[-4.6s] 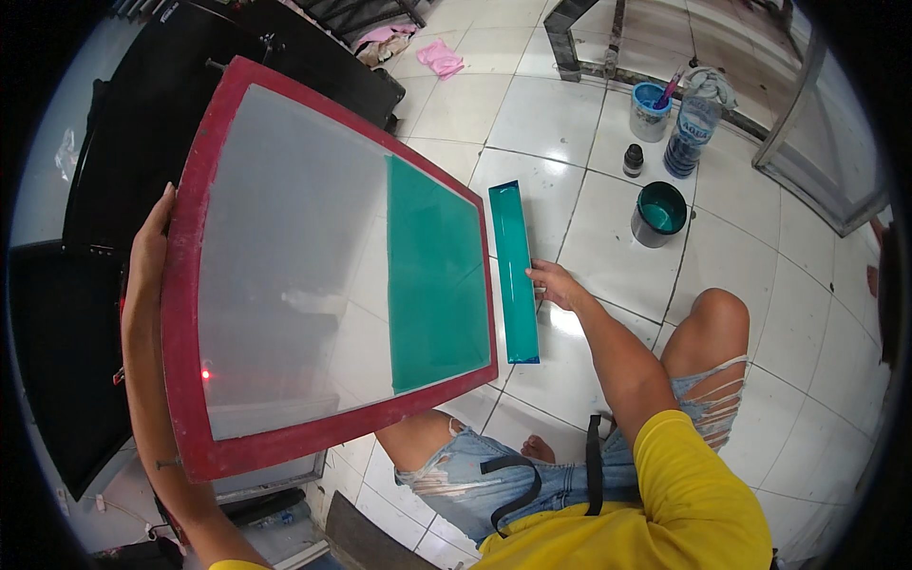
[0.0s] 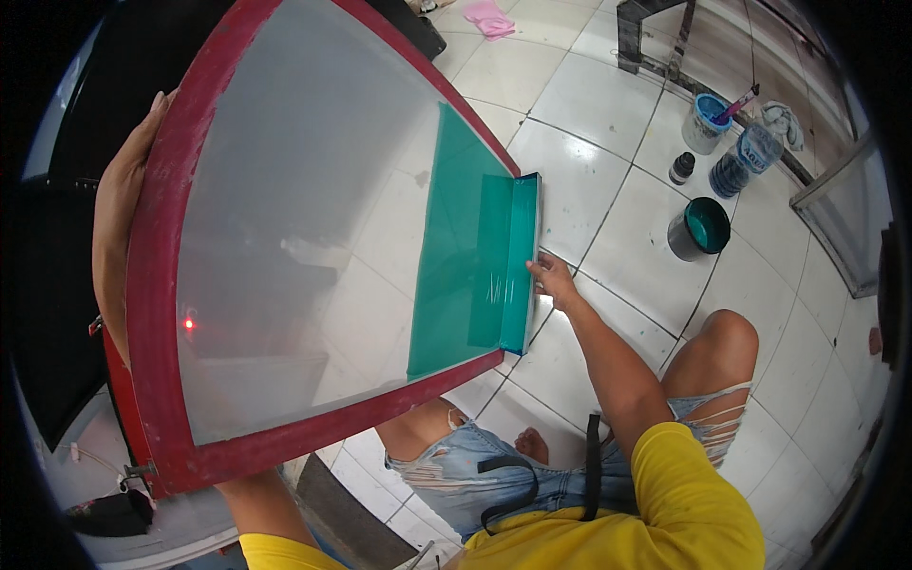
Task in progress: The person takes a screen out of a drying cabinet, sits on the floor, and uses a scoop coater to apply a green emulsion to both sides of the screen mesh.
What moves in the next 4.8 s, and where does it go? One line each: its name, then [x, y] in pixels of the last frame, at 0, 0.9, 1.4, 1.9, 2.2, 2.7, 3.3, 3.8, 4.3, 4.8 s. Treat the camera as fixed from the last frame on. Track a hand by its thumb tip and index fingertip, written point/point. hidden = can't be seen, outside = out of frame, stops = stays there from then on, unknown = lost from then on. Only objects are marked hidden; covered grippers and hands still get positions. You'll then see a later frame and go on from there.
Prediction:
red-framed mesh screen: [342, 249] hidden hidden [330, 255] [333, 252] [331, 245] [335, 240] [315, 249] [334, 239] [331, 233]
scoop coater with green emulsion: [522, 264] [524, 263] [523, 265] [522, 266] [524, 266] [517, 259] [509, 255] [486, 251] [481, 243] [455, 236]
right hand: [526, 262]/[533, 256] [523, 262]/[529, 257] [522, 263]/[528, 257] [519, 267]/[527, 260] [523, 267]/[531, 261] [515, 261]/[530, 251] [508, 254]/[515, 250] [486, 249]/[497, 246] [481, 236]/[491, 240] [461, 224]/[467, 224]

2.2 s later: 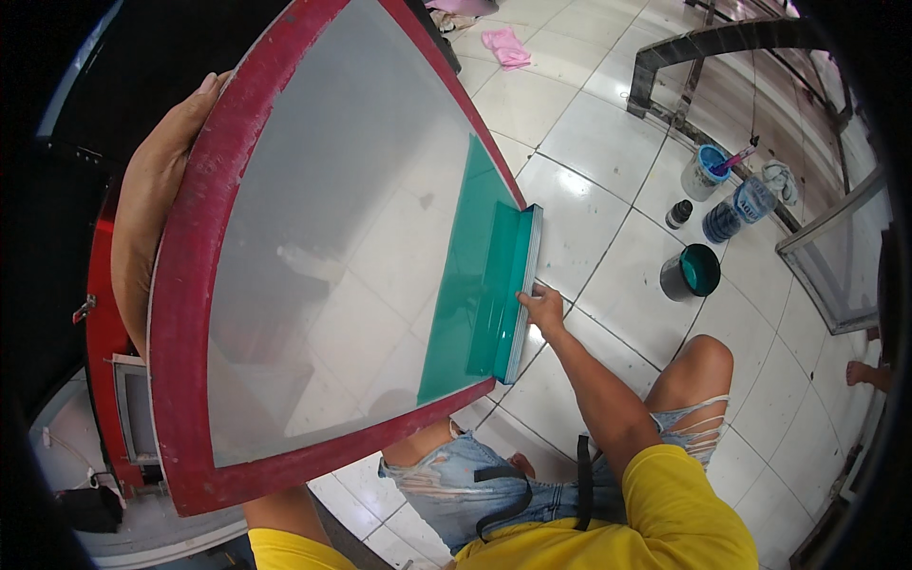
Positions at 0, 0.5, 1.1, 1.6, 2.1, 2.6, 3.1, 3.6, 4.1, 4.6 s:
red-framed mesh screen: [362, 269] [363, 262] [369, 258] [351, 265] [370, 257] [366, 250] [370, 244] [374, 241] [358, 233] [395, 237]
scoop coater with green emulsion: [519, 294] [516, 287] [511, 283] [493, 279] [493, 271] [473, 264] [475, 260] [519, 253] [610, 255] [620, 264]
left hand: [203, 81]/[229, 83] [209, 76]/[235, 80] [227, 71]/[250, 76] [208, 76]/[241, 83] [239, 66]/[282, 84] [237, 68]/[282, 89] [244, 68]/[285, 98] [276, 59]/[283, 122] [177, 165]/[194, 144] [139, 195]/[174, 132]
right hand: [518, 294]/[526, 289] [514, 289]/[527, 280] [511, 282]/[516, 278] [494, 277]/[503, 274] [495, 265]/[501, 269] [482, 253]/[483, 252] [488, 250]/[482, 253] [551, 239]/[528, 236] [641, 241]/[613, 236] [647, 256]/[627, 249]

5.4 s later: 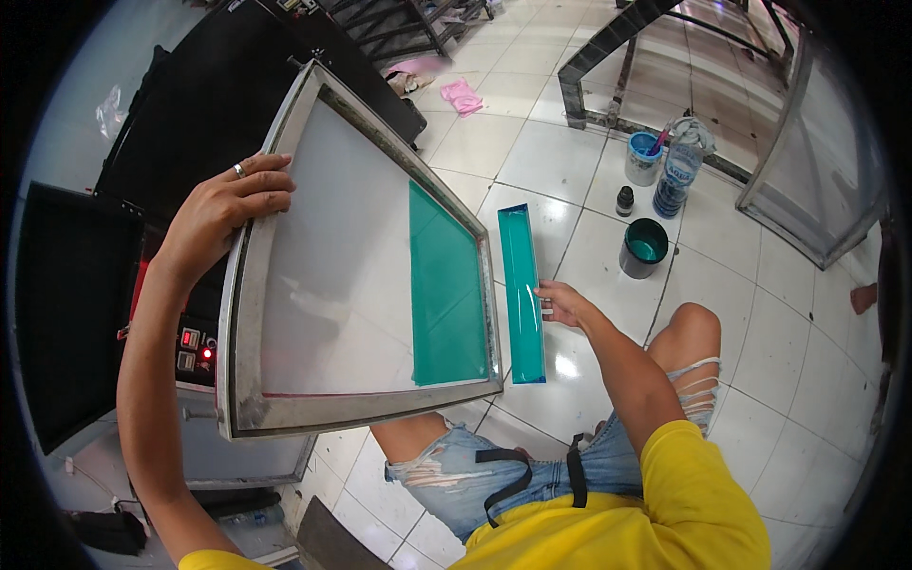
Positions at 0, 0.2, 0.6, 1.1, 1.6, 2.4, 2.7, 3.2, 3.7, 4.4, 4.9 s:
scoop coater with green emulsion: [523, 294] [519, 295] [514, 299] [513, 302] [505, 305] [500, 307] stops
left hand: [263, 209]/[289, 204] [265, 212]/[293, 202] [250, 202]/[288, 160] [265, 169]/[255, 144] [266, 168]/[252, 154] [264, 169]/[247, 155] [264, 171]/[246, 158] [266, 174]/[249, 156] [271, 179]/[255, 152] [268, 184]/[252, 158] [262, 186]/[248, 162]
right hand: [533, 289]/[527, 287] [529, 291]/[524, 289] [523, 295]/[519, 292] [522, 296]/[517, 294] [513, 300]/[510, 296] [507, 305]/[507, 301] [507, 305]/[509, 301] [504, 304]/[506, 301] [504, 302]/[507, 300] [494, 306]/[504, 301] [493, 305]/[501, 300]

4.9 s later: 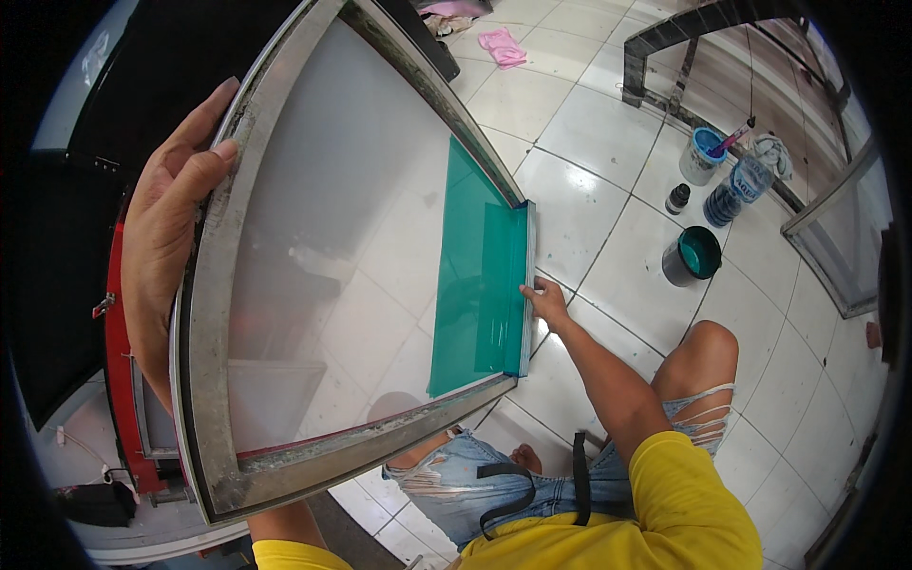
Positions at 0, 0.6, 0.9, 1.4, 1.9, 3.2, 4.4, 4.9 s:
red-framed mesh screen: [370, 261] [368, 257] [368, 251] [356, 250] [349, 254] [331, 262] [342, 268] [367, 260]
scoop coater with green emulsion: [522, 288] [521, 290] [523, 289] [523, 292] [519, 289] [497, 276] [462, 261] [487, 262]
left hand: [236, 144]/[227, 105] [234, 148]/[215, 111] [234, 150]/[217, 108] [223, 160]/[217, 117] [220, 156]/[210, 121] [231, 156]/[234, 107] [240, 155]/[242, 102] [240, 154]/[239, 100]
right hand: [520, 287]/[528, 281] [521, 287]/[529, 281] [525, 286]/[529, 280] [524, 290]/[529, 285] [519, 286]/[524, 282] [501, 272]/[507, 270] [475, 248]/[472, 250] [511, 247]/[493, 247]

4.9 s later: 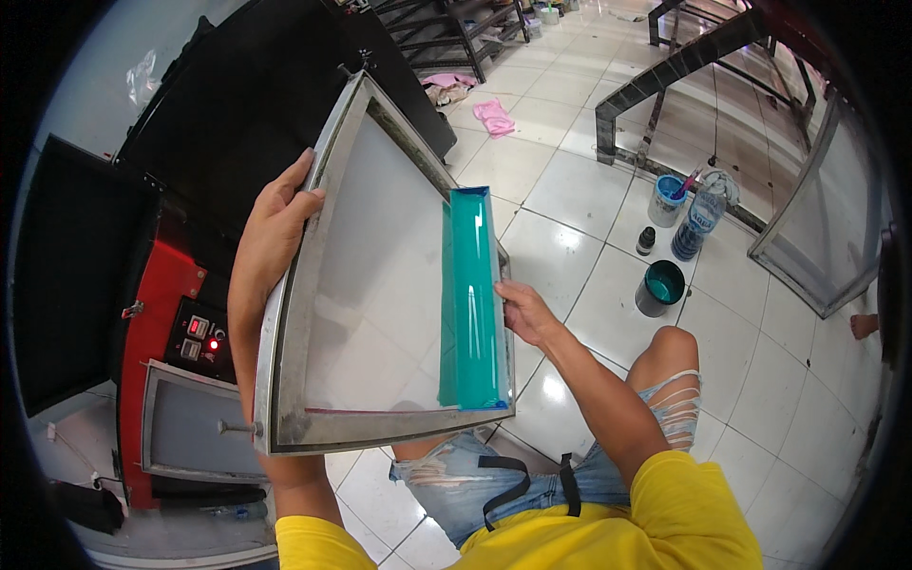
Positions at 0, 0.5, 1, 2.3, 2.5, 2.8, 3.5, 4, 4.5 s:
red-framed mesh screen: [395, 279] [407, 281] [434, 286] [364, 256] [366, 277] [378, 295] [386, 298] stops
scoop coater with green emulsion: [477, 298] [556, 294] [591, 284] [571, 281] [551, 292] [535, 304] [517, 329] [506, 334] [509, 337]
left hand: [318, 196]/[307, 158] [317, 185]/[312, 142] [307, 201]/[328, 154] [259, 153]/[241, 189] [254, 175]/[244, 210] [265, 194]/[266, 227] [276, 192]/[281, 214] [278, 190]/[278, 200] [278, 188]/[275, 209]
right hand: [496, 284]/[482, 287] [579, 278]/[559, 281] [617, 271]/[598, 270] [592, 273]/[579, 270] [571, 284]/[558, 281] [548, 296]/[538, 295] [526, 325]/[521, 322] [514, 332]/[512, 329] [512, 335]/[513, 331]

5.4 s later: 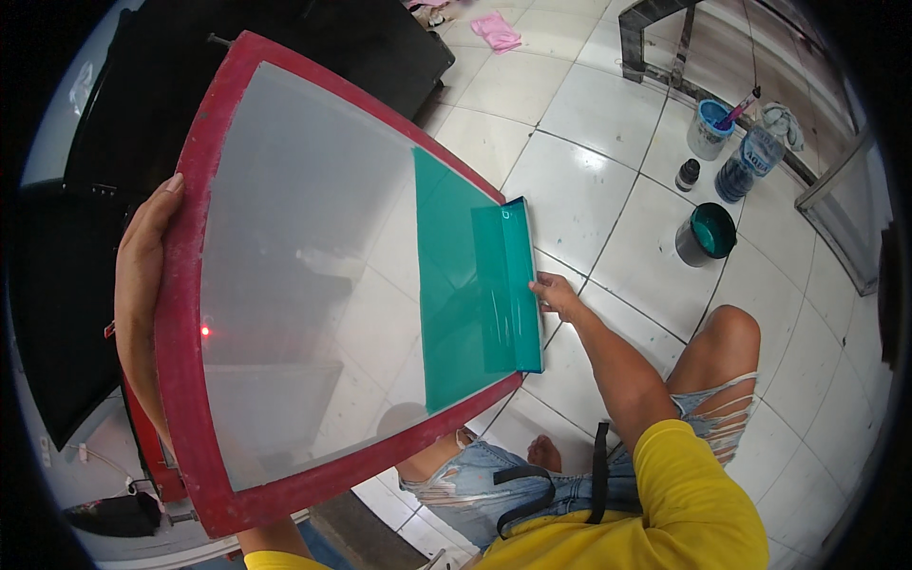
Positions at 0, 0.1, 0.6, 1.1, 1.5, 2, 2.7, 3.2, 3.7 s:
red-framed mesh screen: [348, 274] [346, 276] [334, 282] [327, 287] [321, 294] [324, 292] [334, 295] [246, 279] [242, 271]
scoop coater with green emulsion: [523, 285] [520, 286] [510, 283] [491, 279] [471, 278] [451, 274] [526, 259] [581, 247] [607, 236]
left hand: [172, 178]/[183, 191] [173, 178]/[183, 191] [172, 172]/[187, 180] [174, 168]/[191, 176] [177, 165]/[203, 187] [181, 160]/[206, 174] [217, 158]/[220, 195] [145, 220]/[144, 218] [171, 205]/[164, 204]
right hand: [527, 283]/[528, 277] [526, 283]/[526, 277] [516, 280]/[516, 273] [498, 274]/[497, 272] [480, 267]/[477, 267] [465, 260]/[464, 270] [557, 235]/[535, 236] [617, 227]/[592, 224] [639, 217]/[612, 212]

